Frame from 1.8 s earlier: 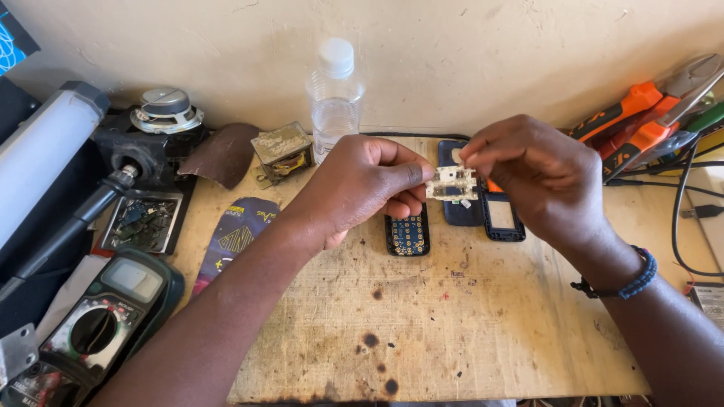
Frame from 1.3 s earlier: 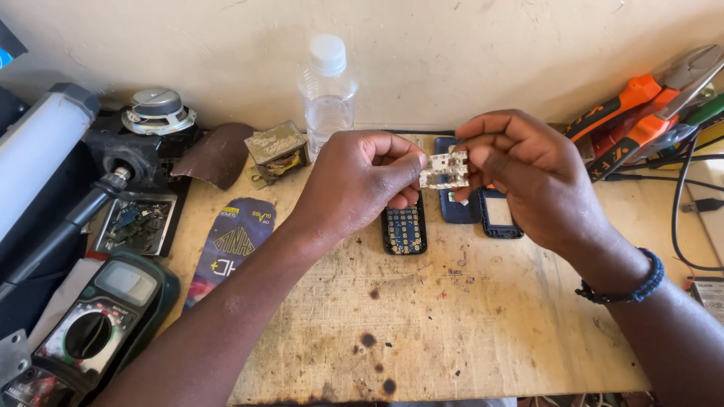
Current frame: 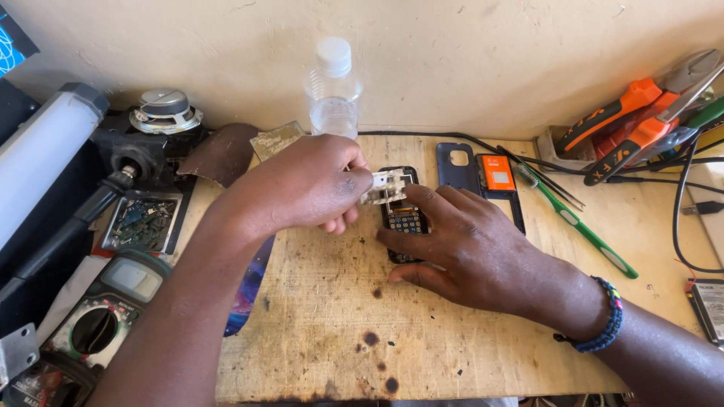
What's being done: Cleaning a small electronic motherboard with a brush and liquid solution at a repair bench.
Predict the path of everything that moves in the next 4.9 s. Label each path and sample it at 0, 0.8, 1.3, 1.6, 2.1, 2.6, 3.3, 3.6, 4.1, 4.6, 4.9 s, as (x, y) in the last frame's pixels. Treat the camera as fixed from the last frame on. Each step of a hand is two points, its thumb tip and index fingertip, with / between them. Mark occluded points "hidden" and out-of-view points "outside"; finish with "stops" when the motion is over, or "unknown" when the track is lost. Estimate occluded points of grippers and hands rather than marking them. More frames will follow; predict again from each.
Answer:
small white keypad circuit sheet: (385, 188) (385, 210) (380, 214) stops
opened black keypad phone: (403, 216) (462, 182) (439, 167) stops
green toothbrush: (575, 220) (573, 224) (572, 225) (552, 174) (420, 209) (428, 187) (409, 221) (426, 186) (415, 190) (397, 217) (411, 184)
left hand: (364, 175)/(364, 199) (369, 199)/(359, 237) (356, 194)/(328, 196) (344, 212)/(331, 221) (353, 228)/(343, 231) (365, 231)/(340, 234) (362, 230)/(342, 230) (363, 229)/(340, 233) (362, 230)/(339, 233) (365, 230)/(332, 233) (364, 230)/(327, 236)
right hand: (388, 277)/(379, 239) (437, 219)/(435, 184) (556, 217)/(584, 211) (572, 197)/(587, 194) (443, 214)/(458, 224) (459, 211)/(456, 223) (465, 217)/(448, 225) (464, 215)/(453, 223) (461, 220)/(440, 222) (447, 219)/(434, 227) (441, 208)/(439, 223)

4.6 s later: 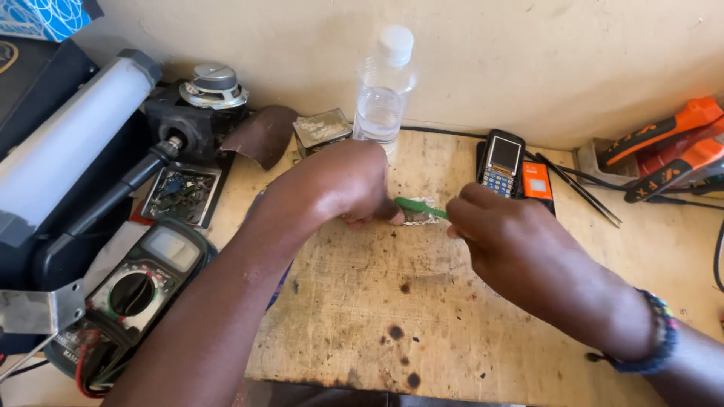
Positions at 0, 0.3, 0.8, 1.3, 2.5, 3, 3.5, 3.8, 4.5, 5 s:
green toothbrush: (439, 213) (459, 180) (444, 206) (464, 199) (467, 209) (466, 212) (459, 226) (460, 235) (468, 216) (465, 208)
left hand: (403, 223)/(369, 222) (401, 223)/(367, 225) (403, 224)/(370, 227) (363, 199)/(383, 221) (385, 203)/(373, 216) (412, 200)/(391, 217) stops
right hand: (487, 219)/(473, 226) (483, 207)/(481, 222) (503, 215)/(476, 218) (478, 209)/(496, 222) (490, 204)/(495, 223) (493, 216)/(479, 236) (501, 239)/(495, 252) (514, 236)/(496, 245) (511, 226)/(499, 239) (508, 225)/(487, 240)

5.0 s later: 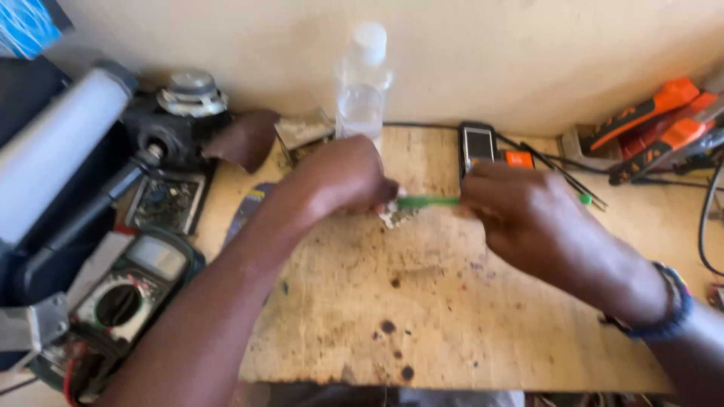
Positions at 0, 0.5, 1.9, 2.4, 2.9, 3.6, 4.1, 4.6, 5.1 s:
small white keypad circuit sheet: (396, 211) (396, 209) (408, 213) (399, 211) (401, 212) (417, 209) stops
green toothbrush: (452, 201) (457, 202) (461, 202) (466, 179) (449, 208) (461, 207) (461, 200) (475, 174) (597, 131)
right hand: (495, 216)/(475, 232) (509, 203)/(493, 215) (527, 214)/(509, 219) (526, 211)/(504, 217) (514, 222)/(497, 221) (522, 227)/(505, 225) (520, 212)/(501, 212) (526, 203)/(511, 203) (600, 144)/(607, 124)

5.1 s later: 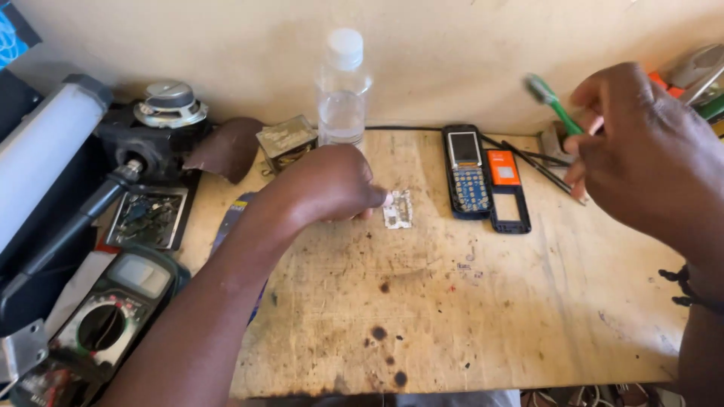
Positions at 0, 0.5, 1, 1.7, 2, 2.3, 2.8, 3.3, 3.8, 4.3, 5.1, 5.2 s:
small white keypad circuit sheet: (397, 209) (409, 198) (431, 184) (442, 188) (443, 180) (440, 193) (439, 185) (442, 176) (458, 177) (495, 148) (473, 150) (473, 150)
green toothbrush: (569, 124) (584, 238) (569, 203) (542, 143) stops
left hand: (385, 198)/(366, 224) (397, 184)/(363, 199) (425, 170)/(411, 189) (455, 166)/(449, 180) (439, 141)/(441, 174) (460, 167)/(452, 183) (437, 150)/(443, 178) (448, 143)/(453, 158) (444, 131)/(459, 152) (431, 158)/(438, 154) (436, 171)/(443, 150) (428, 166)/(440, 147)
right hand: (572, 137)/(578, 118) (548, 170)/(560, 185) (470, 164)/(466, 158) (453, 178)/(448, 192) (457, 177)/(452, 192) (450, 183)/(451, 200) (451, 184)/(447, 198) (465, 175)/(450, 181) (481, 164)/(473, 164) (504, 136)/(507, 146) (488, 141)/(485, 148) (489, 140)/(486, 147)

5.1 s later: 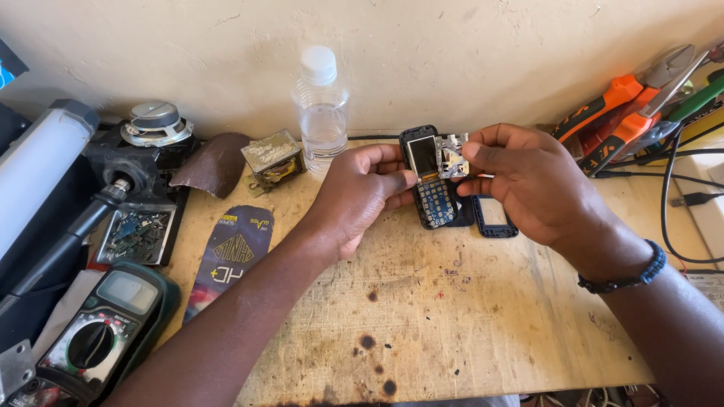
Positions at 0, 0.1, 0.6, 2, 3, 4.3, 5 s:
small white keypad circuit sheet: (452, 156) (452, 156) (452, 152) (492, 145) (450, 173) (413, 187) (413, 190)
opened black keypad phone: (429, 176) (424, 176) (401, 183) (396, 170) (400, 170) (407, 160) (409, 163)
left hand: (417, 177)/(423, 156) (409, 173)/(421, 154) (389, 166)/(408, 160) (386, 153)/(404, 152) (388, 154)/(406, 147) (391, 188)/(412, 134) (395, 187)/(415, 140)
right hand: (466, 147)/(465, 154) (467, 146)/(465, 153) (468, 145)/(470, 157) (506, 135)/(504, 146) (468, 163)/(462, 171) (430, 179)/(431, 192) (433, 183)/(430, 192)

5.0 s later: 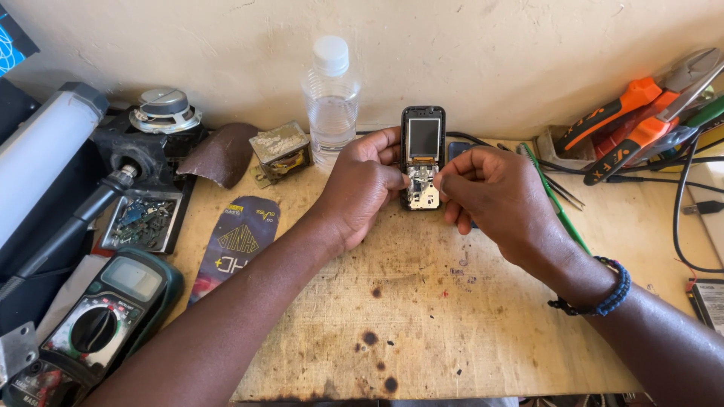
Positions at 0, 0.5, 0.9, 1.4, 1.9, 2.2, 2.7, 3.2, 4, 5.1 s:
left hand: (405, 184)/(427, 136) (407, 183)/(427, 137) (410, 183)/(429, 134) (410, 182)/(428, 138) (412, 181)/(427, 141) stops
right hand: (443, 181)/(440, 190) (441, 181)/(441, 194) (439, 181)/(439, 193) (440, 182)/(439, 195) (436, 181)/(438, 194) (437, 183)/(438, 195) (437, 182)/(437, 194) (436, 182)/(437, 192) (439, 170)/(447, 172) (435, 175)/(441, 185)

